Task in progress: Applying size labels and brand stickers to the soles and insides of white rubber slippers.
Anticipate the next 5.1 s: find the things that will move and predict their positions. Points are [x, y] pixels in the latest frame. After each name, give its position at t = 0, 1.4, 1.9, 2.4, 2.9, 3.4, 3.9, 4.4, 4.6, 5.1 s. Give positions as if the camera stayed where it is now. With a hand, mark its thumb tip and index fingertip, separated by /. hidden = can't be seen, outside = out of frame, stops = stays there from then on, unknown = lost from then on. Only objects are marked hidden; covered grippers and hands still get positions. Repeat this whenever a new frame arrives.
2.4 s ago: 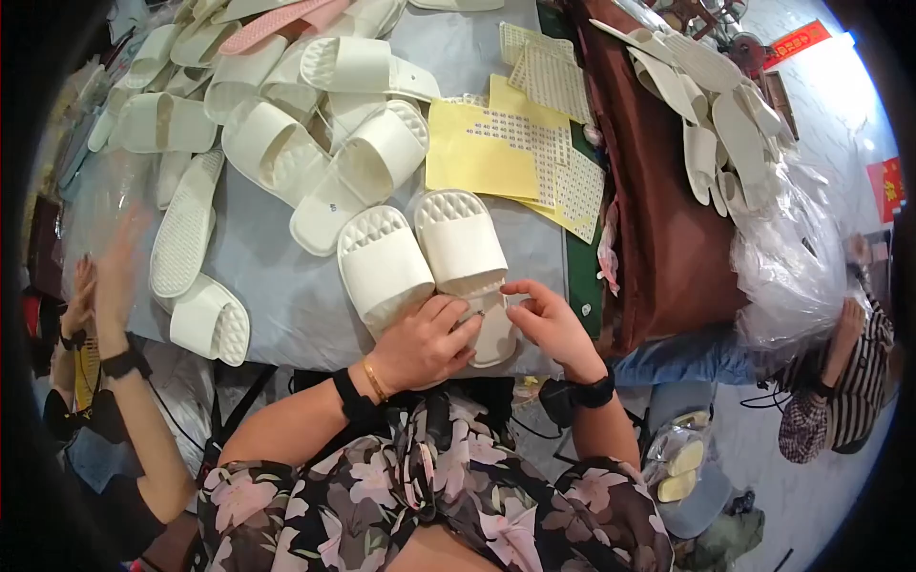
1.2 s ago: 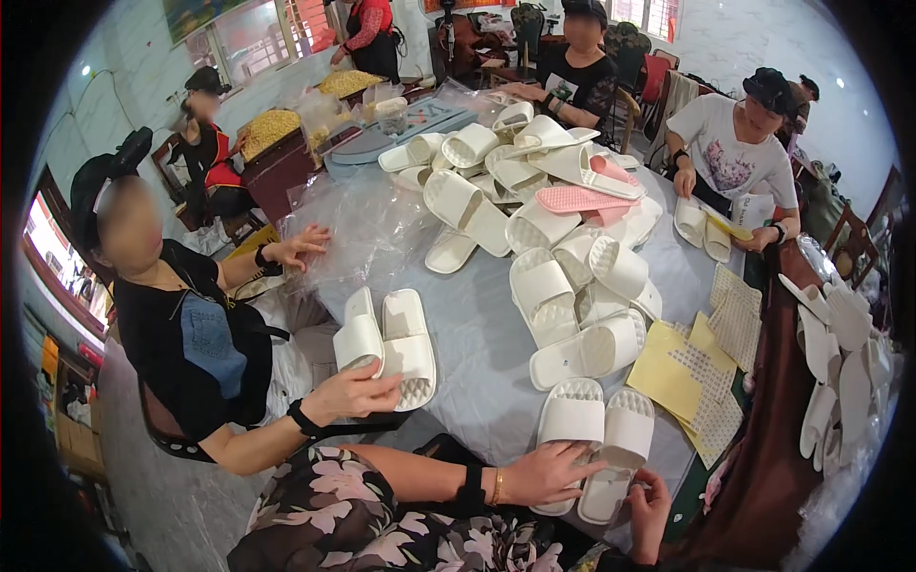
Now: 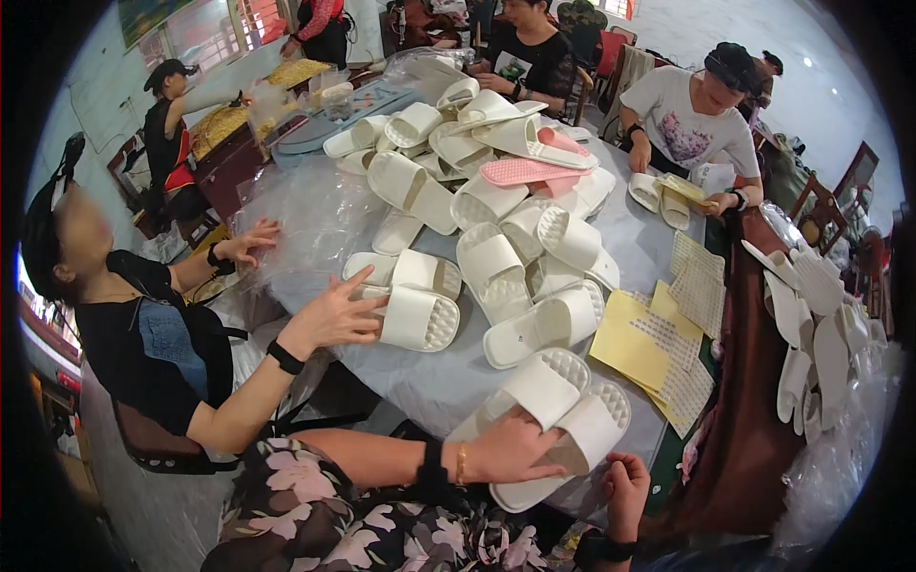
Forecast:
white rubber slipper: [527, 403] [394, 338] [394, 338] [394, 338] [394, 338] hidden hidden hidden hidden hidden
white rubber slipper: [572, 442] [304, 292] stops
white rubber slipper: hidden hidden hidden hidden hidden hidden hidden hidden [802, 385] [825, 397]
left hand: [560, 467]/[557, 425] [527, 442]/[528, 421] [564, 401]/[583, 387] [521, 424]/[530, 408] [543, 386]/[560, 366] [518, 342]/[537, 323] [519, 397]/[532, 383] [489, 410]/[503, 396] [486, 411]/[498, 398] [492, 415]/[505, 401]
right hand: [614, 464]/[610, 459] [503, 452]/[520, 400] [611, 450]/[621, 423] [777, 366]/[786, 359] [790, 333]/[790, 329] [785, 369]/[787, 370] [785, 386]/[789, 390] [782, 379]/[780, 391] [792, 380]/[784, 388] [810, 444]/[806, 442]

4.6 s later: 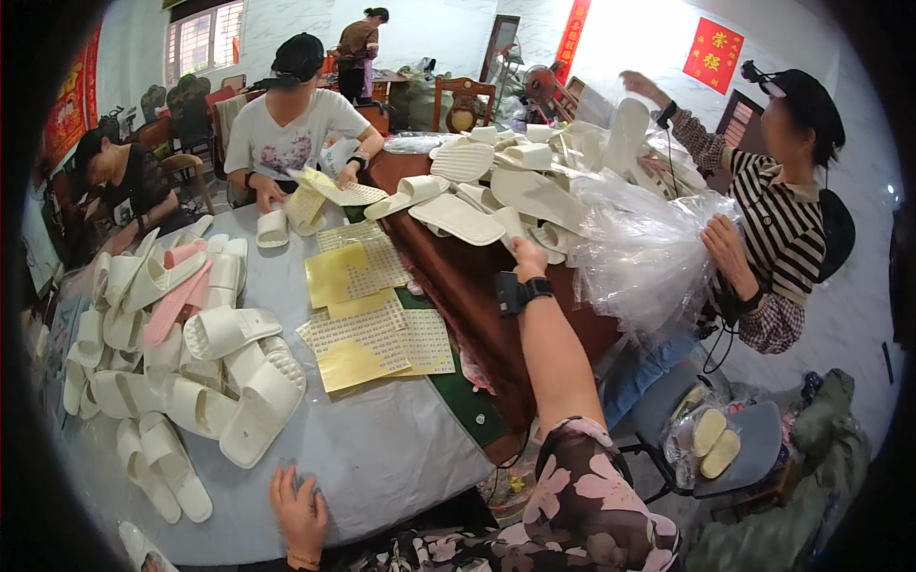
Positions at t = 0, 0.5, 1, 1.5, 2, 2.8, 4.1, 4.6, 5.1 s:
white rubber slipper: hidden [533, 248] [447, 285] [333, 454] [319, 422] [251, 358] [409, 458] [407, 454] [410, 445]
white rubber slipper: [518, 236] [538, 229] [471, 310] [348, 494] [355, 483] [302, 443] [371, 521] [367, 504] [348, 481]
left hand: [316, 500]/[309, 485] [320, 499]/[313, 483] [341, 488]/[330, 458] [274, 483]/[306, 459] [292, 474]/[290, 450] [210, 463]/[187, 425] [318, 513]/[266, 485] [317, 491]/[290, 462] [332, 470]/[312, 440]
right hand: [512, 238]/[513, 248] [578, 258]/[572, 260] [590, 327]/[568, 316] [467, 446]/[459, 438] [469, 461]/[462, 452] [462, 393]/[456, 389] [461, 459]/[447, 448] [460, 458]/[445, 445] [451, 461]/[442, 428]

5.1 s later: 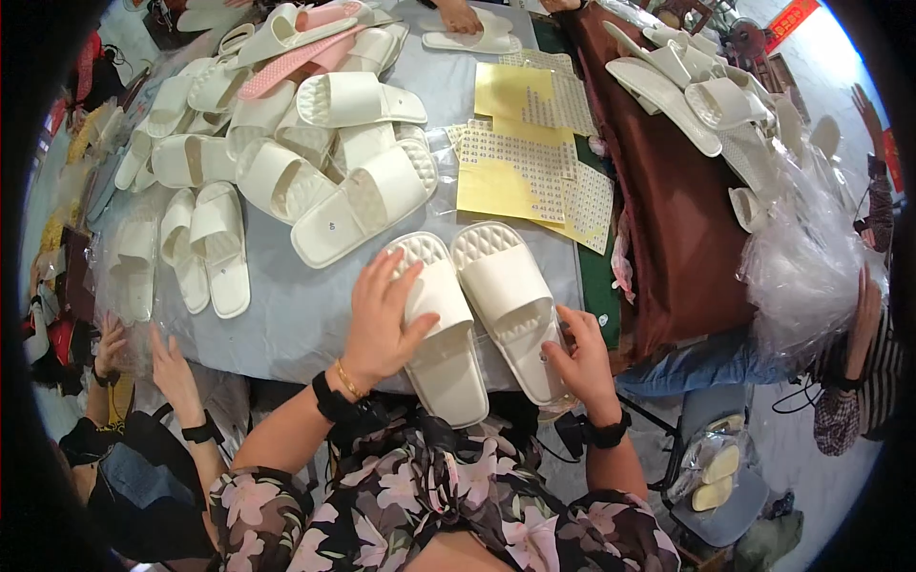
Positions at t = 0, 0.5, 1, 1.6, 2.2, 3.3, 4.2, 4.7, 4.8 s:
white rubber slipper: [514, 310] [489, 300] [489, 302] [491, 309] [485, 297] stops
white rubber slipper: [435, 327] [427, 318] [418, 319] [423, 319] [413, 309] stops
small round size sticker: [544, 357] [544, 357] [544, 357] [544, 357] hidden hidden [504, 356] stops
left hand: [420, 306]/[414, 262] [411, 286]/[409, 246] [422, 318]/[427, 272] [432, 318]/[443, 273] [487, 387]/[509, 354] [495, 359]/[498, 350] [499, 366]/[493, 350] stops
right hand: [547, 349]/[558, 309] [512, 328]/[528, 289] [527, 310]/[529, 288] [526, 305]/[531, 284] [520, 302]/[525, 270] [550, 265]/[552, 247] [509, 344]/[502, 359] [508, 354]/[503, 361] [511, 354]/[505, 359]

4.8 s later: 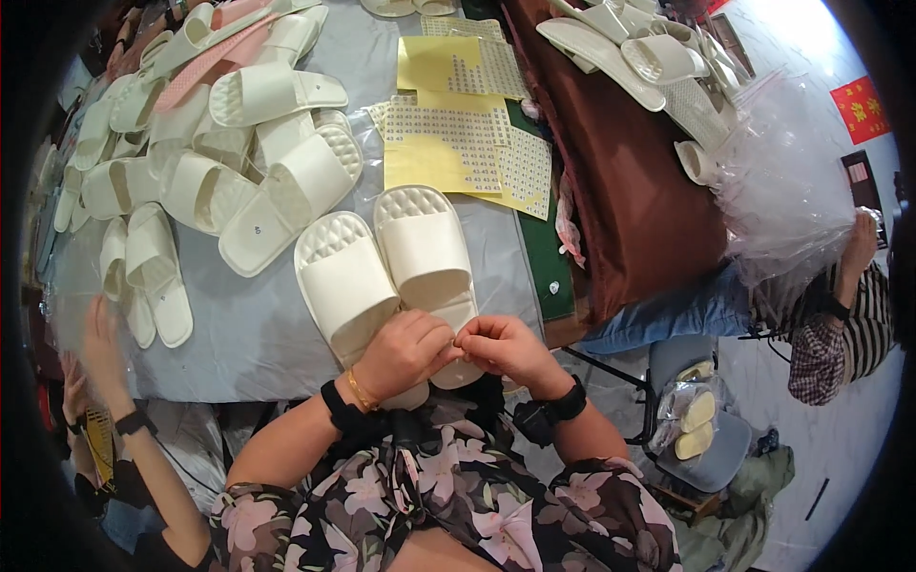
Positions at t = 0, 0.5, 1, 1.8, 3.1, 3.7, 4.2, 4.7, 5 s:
small round size sticker: [455, 343] [554, 287] [555, 287] [556, 287] hidden hidden hidden [554, 287] [554, 287]
small round size sticker: hidden hidden hidden hidden hidden hidden [494, 206] [456, 322] [448, 319]
left hand: [456, 354]/[448, 338] [453, 351]/[450, 336] [452, 349]/[450, 335] [450, 345]/[451, 334] [448, 344]/[451, 330] [448, 343]/[449, 331] [444, 343]/[450, 330] [429, 335]/[437, 325] [431, 334]/[436, 324]
right hand: [464, 336]/[459, 342] [562, 283]/[562, 279] [561, 288]/[564, 279] [562, 279]/[567, 276] [486, 194]/[485, 188] [486, 194]/[486, 188] [496, 217]/[501, 208] [469, 330]/[460, 322] [465, 329]/[456, 321]

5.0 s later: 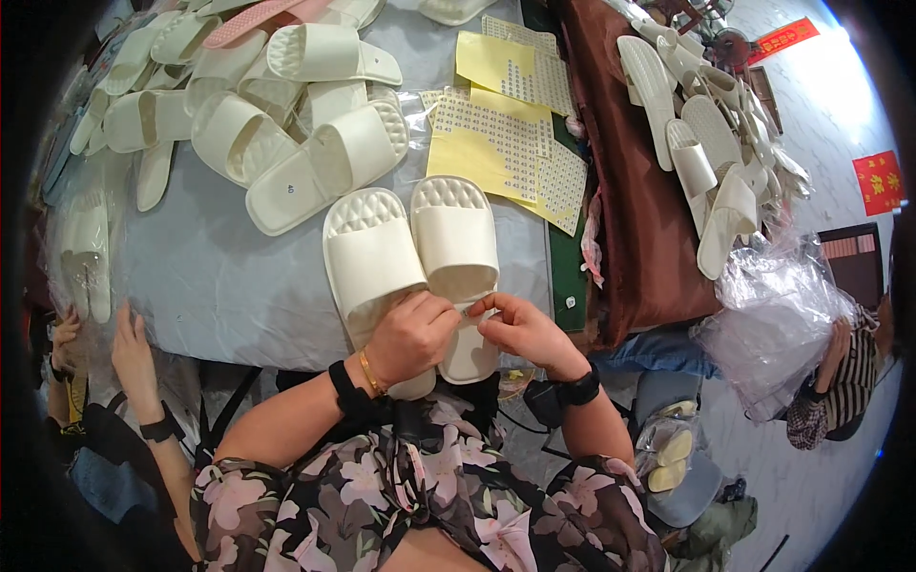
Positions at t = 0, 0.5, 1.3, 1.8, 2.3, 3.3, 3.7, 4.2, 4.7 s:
white rubber slipper: [457, 273] [457, 273] [456, 278] [459, 270] [481, 220] [384, 136] outside [168, 21] [168, 21]
white rubber slipper: [376, 282] [379, 279] [393, 285] [372, 299] [405, 303] [237, 221] [136, 59] [108, 78] [108, 78]
left hand: [446, 327]/[454, 318] [447, 331]/[459, 319] [390, 332]/[399, 320] [364, 321]/[329, 288] [402, 299]/[409, 294] [303, 257]/[309, 236] [153, 76]/[167, 71] [278, 180]/[295, 177] [439, 343]/[451, 352]
right hand: [480, 328]/[471, 319] [489, 321]/[482, 306] [499, 302]/[498, 287] [492, 277]/[499, 271] [485, 264]/[491, 272] [483, 282]/[480, 289] [477, 279]/[481, 289] [463, 285]/[452, 299] [481, 423]/[403, 397]

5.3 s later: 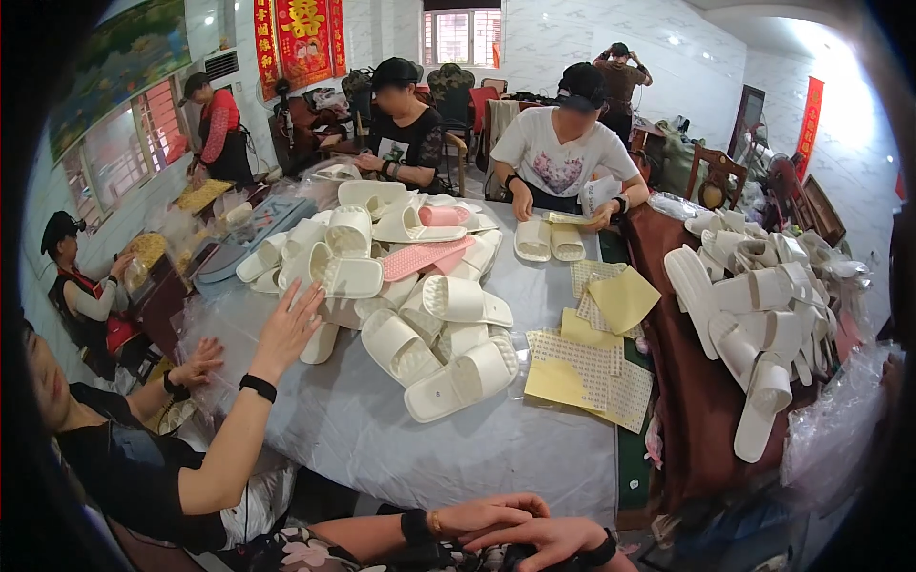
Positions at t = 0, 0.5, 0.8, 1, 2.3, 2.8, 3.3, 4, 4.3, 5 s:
white rubber slipper: [763, 405] [763, 405] [763, 405] [763, 405] [770, 382] [771, 377] [661, 372] [538, 462] [542, 476] [542, 465]
white rubber slipper: [734, 350] [734, 350] [734, 350] [734, 350] [734, 350] [726, 393] [568, 427] [468, 476] [465, 455] [480, 468]
left hand: [531, 519]/[541, 522] [522, 521]/[536, 522] [515, 518]/[528, 516] [517, 520]/[529, 518] [479, 509]/[491, 511] [488, 509]/[501, 507] [509, 481]/[513, 433] [456, 453]/[485, 447] [470, 452]/[485, 445] [465, 442]/[476, 438]
right hand: outside/[480, 545] outside/[468, 547] [539, 570]/[479, 539] [541, 566]/[484, 542] [756, 380]/[761, 372] [783, 380]/[783, 356] [719, 454]/[690, 382] [568, 461]/[549, 445] [543, 473]/[539, 449] [557, 469]/[553, 449]

